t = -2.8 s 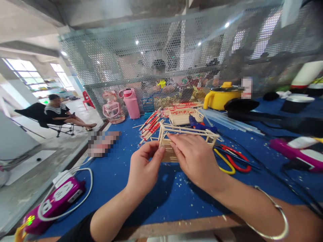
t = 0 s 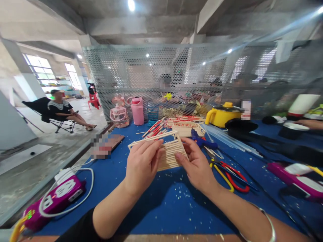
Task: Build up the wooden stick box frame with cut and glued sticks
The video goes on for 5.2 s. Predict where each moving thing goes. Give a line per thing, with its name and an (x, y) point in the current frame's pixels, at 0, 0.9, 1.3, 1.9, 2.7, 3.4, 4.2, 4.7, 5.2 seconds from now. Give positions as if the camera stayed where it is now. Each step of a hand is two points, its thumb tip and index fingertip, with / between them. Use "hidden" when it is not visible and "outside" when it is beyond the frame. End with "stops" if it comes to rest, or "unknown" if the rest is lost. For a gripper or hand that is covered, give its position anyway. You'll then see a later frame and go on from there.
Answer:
wooden stick box frame with slatted panel: (161, 151) (159, 153) (166, 145) (172, 142) (169, 143) (165, 146) (155, 159) (158, 153) (167, 144)
left hand: (161, 151)/(164, 142) (162, 151)/(163, 145) (134, 137)/(137, 131) (145, 139)/(146, 135) (145, 139)/(144, 136) (146, 145)/(140, 133) (162, 152)/(164, 150) (132, 140)/(136, 132) (140, 135)/(145, 139)
right hand: (176, 152)/(177, 139) (177, 151)/(173, 141) (191, 139)/(189, 131) (196, 139)/(197, 129) (194, 143)/(195, 134) (188, 143)/(188, 140) (175, 156)/(173, 151) (183, 145)/(183, 142) (189, 139)/(190, 136)

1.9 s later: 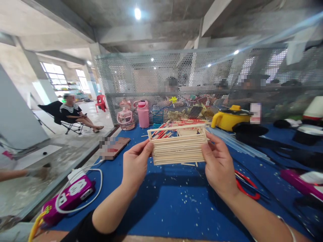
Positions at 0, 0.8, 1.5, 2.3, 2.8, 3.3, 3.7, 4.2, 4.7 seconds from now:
wooden stick box frame with slatted panel: (178, 146) (175, 147) (171, 149) (161, 162) (164, 156) (173, 148) (174, 150) (172, 149) (177, 152)
left hand: (152, 142)/(152, 138) (152, 142)/(150, 139) (153, 148)/(148, 136) (169, 155)/(170, 153) (140, 143)/(143, 135) (147, 138)/(151, 142) (156, 144)/(159, 146) (156, 144)/(156, 143) (162, 150)/(161, 147)
right hand: (203, 144)/(203, 133) (200, 147)/(201, 138) (194, 147)/(194, 144) (181, 160)/(179, 154) (189, 149)/(189, 146) (195, 143)/(196, 140) (196, 144)/(197, 140) (195, 144)/(194, 141) (197, 141)/(195, 144)

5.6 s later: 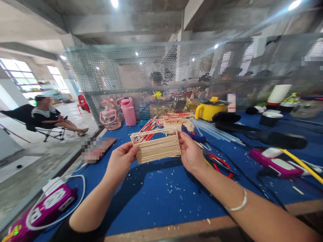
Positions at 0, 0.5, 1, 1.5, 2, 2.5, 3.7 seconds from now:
wooden stick box frame with slatted panel: (157, 147) (153, 145) (152, 145) (152, 146) (150, 157) (150, 158) (154, 152)
left hand: (142, 144)/(142, 143) (137, 143)/(139, 141) (136, 143)/(138, 142) (137, 144)/(138, 143) (135, 156)/(134, 157) (140, 160)/(128, 145) (162, 150)/(166, 139)
right hand: (180, 133)/(175, 134) (174, 135)/(170, 136) (181, 131)/(178, 129) (183, 128)/(188, 136) (175, 136)/(177, 139) (177, 138)/(174, 140) (170, 155)/(172, 158)

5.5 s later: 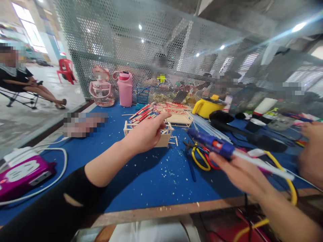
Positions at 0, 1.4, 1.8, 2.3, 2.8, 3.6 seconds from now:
wooden stick box frame with slatted panel: (151, 134) (150, 135) (151, 136) (151, 137) (152, 135) (164, 146)
blue hot glue gun: hidden (192, 149) (193, 148) (206, 153) (239, 155) (294, 179)
left hand: (158, 131)/(171, 115) (157, 130)/(165, 125) (158, 130)/(165, 126) (153, 134)/(157, 120) (148, 146)/(158, 131) (150, 162)/(170, 162)

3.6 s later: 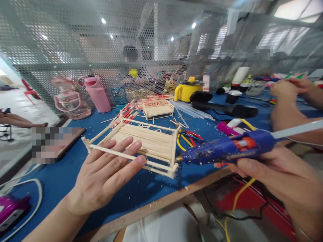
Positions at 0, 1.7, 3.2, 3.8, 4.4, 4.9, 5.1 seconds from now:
wooden stick box frame with slatted panel: (139, 145) (121, 119) (141, 142) stops
blue hot glue gun: (235, 148) (197, 120) (167, 115) stops
left hand: (128, 165)/(142, 160) (118, 123)/(115, 111) (146, 138)/(148, 133) (146, 139)/(149, 134) (144, 139)/(148, 135) stops
right hand: (232, 156)/(222, 149) (194, 129)/(193, 137) (157, 147)/(157, 142) (158, 147)/(157, 143) (157, 147)/(158, 144) (156, 145)/(159, 144) (156, 148)/(156, 138)

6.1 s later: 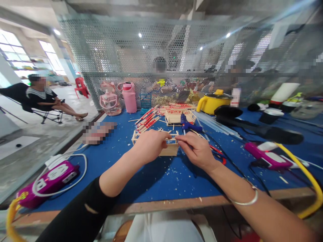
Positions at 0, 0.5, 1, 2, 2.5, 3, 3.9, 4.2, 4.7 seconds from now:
wooden stick box frame with slatted panel: (160, 144) (156, 143) (163, 137) (165, 137) (165, 137) (165, 137) (157, 133) (156, 133) (156, 135)
left hand: (164, 143)/(170, 138) (123, 135)/(123, 136) (148, 139)/(148, 139) (150, 146)/(150, 148) (151, 146)/(150, 147) (151, 146)/(150, 147) (143, 132)/(142, 139) stops
right hand: (180, 143)/(174, 138) (180, 141)/(174, 138) (176, 144)/(171, 133) (160, 146)/(150, 140) (159, 148)/(150, 141) (160, 148)/(150, 141) (185, 130)/(188, 118) (183, 129)/(177, 125) (181, 128)/(173, 124)

